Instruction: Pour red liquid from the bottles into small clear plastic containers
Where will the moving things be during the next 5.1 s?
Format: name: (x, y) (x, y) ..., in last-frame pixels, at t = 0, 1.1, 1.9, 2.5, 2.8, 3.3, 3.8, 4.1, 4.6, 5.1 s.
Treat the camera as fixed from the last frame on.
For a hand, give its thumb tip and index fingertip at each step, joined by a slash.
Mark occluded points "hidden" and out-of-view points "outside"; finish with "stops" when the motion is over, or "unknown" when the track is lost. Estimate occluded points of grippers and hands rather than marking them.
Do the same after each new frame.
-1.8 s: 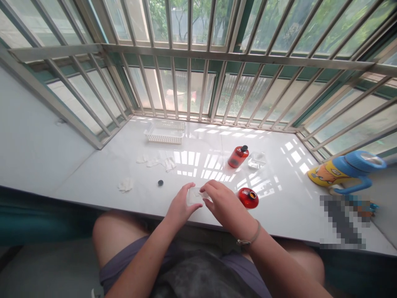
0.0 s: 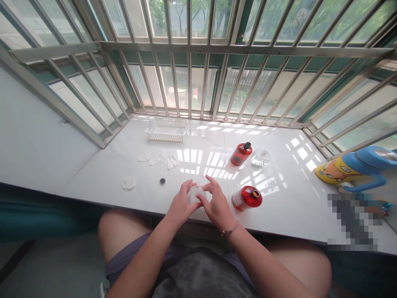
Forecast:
small clear plastic container: (196, 196) (176, 171) (177, 168) (190, 159) (190, 156) (191, 162) stops
crumpled white tissue: (171, 162) hidden hidden hidden hidden (172, 160) (181, 176) (193, 178) (200, 193) (209, 201)
left hand: (201, 203)/(192, 182) (183, 176)/(172, 164) (184, 174)/(173, 162) (196, 163)/(186, 152) (195, 160)/(186, 149) (176, 164)/(176, 160) (182, 189)/(184, 179) (195, 191)/(194, 180) (201, 205)/(200, 193) (210, 219)/(212, 204)
right hand: (200, 195)/(206, 177) (231, 238)/(227, 231) (225, 241)/(220, 236) (227, 242)/(221, 236) (227, 242)/(221, 236) (226, 243)/(220, 237) (224, 242)/(217, 239) (222, 244)/(215, 240) (223, 244)/(216, 241) (221, 246)/(214, 244)

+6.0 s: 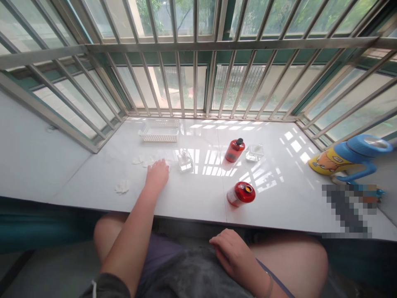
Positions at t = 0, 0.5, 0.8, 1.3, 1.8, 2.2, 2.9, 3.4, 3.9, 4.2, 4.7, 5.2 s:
small clear plastic container: (185, 162) (185, 162) (185, 162) (185, 162) (185, 162) (185, 162) (185, 162) (185, 162) (216, 166) (247, 172) stops
red bottle with label: (241, 194) (241, 194) (241, 194) (241, 194) (246, 191) (245, 191) (245, 192) (285, 192) (290, 179) (283, 173) stops
red bottle with label: (234, 151) (234, 151) (234, 151) (234, 151) (234, 151) (234, 151) (234, 151) (234, 151) (234, 151) (234, 151) (238, 146) (194, 171)
black bottle cap: (159, 182) (161, 182) (217, 206) (247, 201) (250, 188) (249, 187) (247, 188) (301, 189) (302, 174) (293, 167) stops
black bottle cap: (240, 142) (240, 142) (240, 142) (240, 142) (240, 142) (240, 142) (240, 142) (240, 142) (240, 142) (240, 142) (240, 141) (193, 166)
left hand: (166, 167)/(164, 161) (162, 184)/(162, 182) (218, 208)/(218, 210) (239, 219)/(237, 210) (254, 203)/(254, 187) (255, 203)/(252, 186) (253, 204)/(250, 185) (192, 166)/(173, 151) (220, 174)/(215, 159) (251, 183)/(241, 160) (248, 151)/(239, 137) (201, 173)/(193, 160)
right hand: (219, 246)/(211, 245) (218, 242)/(210, 242) (223, 230)/(222, 216) (247, 208)/(245, 198) (252, 192)/(247, 183) (257, 197)/(261, 186) (249, 192)/(256, 193) (295, 188)/(301, 185) (303, 175)/(304, 172) (292, 167)/(294, 164) stops

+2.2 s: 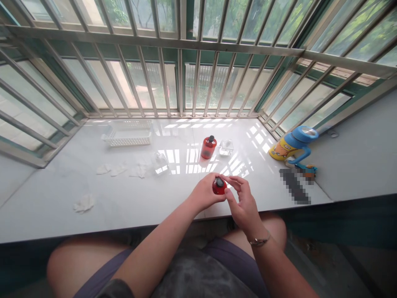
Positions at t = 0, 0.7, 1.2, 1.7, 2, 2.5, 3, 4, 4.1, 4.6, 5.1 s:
small clear plastic container: (161, 164) (161, 164) (161, 164) (192, 166) (220, 168) stops
small clear plastic container: (226, 149) (226, 149) (226, 149) (226, 149) (226, 149) (226, 149) (226, 149) (214, 147) (206, 147) (166, 168) (183, 194)
red bottle with label: (218, 186) (218, 187) (251, 181) (254, 169) (249, 165) (247, 165) stops
red bottle with label: (208, 148) (208, 148) (208, 148) (208, 148) (208, 148) (211, 144) (169, 173) (119, 184) (118, 185) (118, 184) (126, 186)
black bottle cap: (220, 182) (219, 183) (262, 176) (263, 163) (256, 158) (255, 158) stops
black bottle cap: (212, 138) (212, 138) (212, 138) (212, 138) (212, 138) (212, 139) (166, 169) (110, 181) (109, 181) (110, 181) (118, 182)
left hand: (228, 196)/(224, 181) (227, 197)/(223, 179) (167, 169)/(145, 155) (196, 173)/(190, 159) (224, 177)/(215, 157) (220, 148)/(211, 135) (176, 175)/(167, 162) (128, 181)/(109, 174) (128, 181)/(108, 174) (128, 181)/(109, 174) (134, 183)/(117, 174)
right hand: (228, 190)/(230, 180) (222, 187)/(228, 186) (258, 176)/(263, 173) (263, 164)/(265, 161) (256, 158)/(257, 155) (257, 159)/(258, 155) (257, 158)/(257, 155) (211, 147)/(214, 142) (204, 149)/(206, 143) (176, 172)/(165, 167) (200, 204)/(182, 194)

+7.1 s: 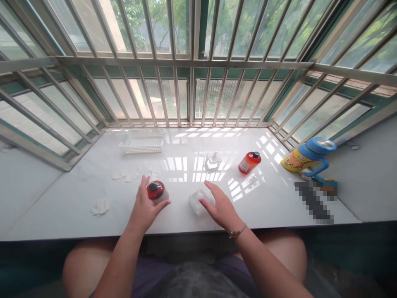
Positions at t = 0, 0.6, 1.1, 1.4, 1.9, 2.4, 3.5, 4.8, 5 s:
left hand: (167, 198)/(147, 177) (163, 187)/(163, 181) (164, 188)/(162, 185) (164, 188)/(162, 185) (163, 187)/(163, 184) (164, 187)/(160, 182) (163, 188)/(154, 183) (163, 189)/(162, 181) (160, 189)/(162, 182)
right hand: (202, 199)/(204, 183) (195, 198)/(194, 187) stops

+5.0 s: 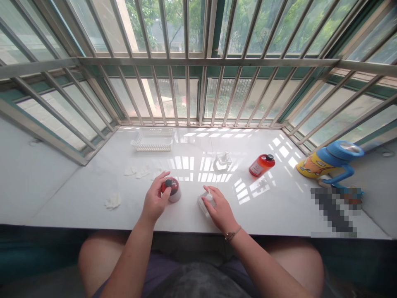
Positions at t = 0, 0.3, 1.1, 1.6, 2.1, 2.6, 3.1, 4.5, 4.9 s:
black bottle cap: (168, 183) (168, 184) (168, 183) (170, 182) (169, 183) (170, 181) (170, 182) hidden (144, 193)
left hand: (170, 187)/(172, 180) (173, 186)/(169, 182) (173, 186)/(167, 182) (170, 184)/(171, 178) (173, 186)/(171, 180) (173, 186)/(167, 181) (173, 186)/(169, 179) (138, 196)/(146, 189) (169, 210)/(172, 207)

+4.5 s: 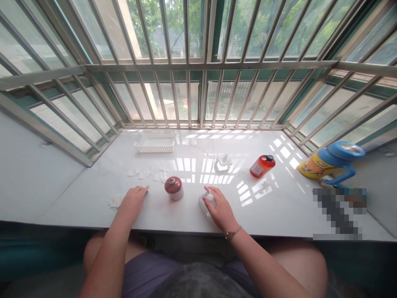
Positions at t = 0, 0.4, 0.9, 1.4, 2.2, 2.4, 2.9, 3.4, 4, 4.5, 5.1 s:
white nozzle top with tube: (210, 197) (210, 197) (211, 203) (212, 205) (212, 203) (212, 203) (217, 201) (222, 199) (209, 175) (167, 172) hidden
left hand: (141, 196)/(149, 189) (171, 209)/(174, 206) (211, 216)/(212, 197) (215, 218)/(213, 202) (215, 218)/(209, 200) (216, 218)/(205, 190) (217, 218)/(206, 190) (217, 219)/(206, 191) (201, 233)/(196, 211) (188, 247)/(190, 239) (177, 202)/(159, 187)
right hand: (205, 199)/(204, 188) (205, 199)/(205, 188) (208, 206)/(208, 195) (241, 192)/(238, 190) (226, 212)/(218, 200) (220, 213)/(214, 200) (216, 205)/(215, 198) (220, 204)/(219, 195) (208, 178)/(210, 173) (167, 174)/(168, 171) (210, 181)/(207, 181)

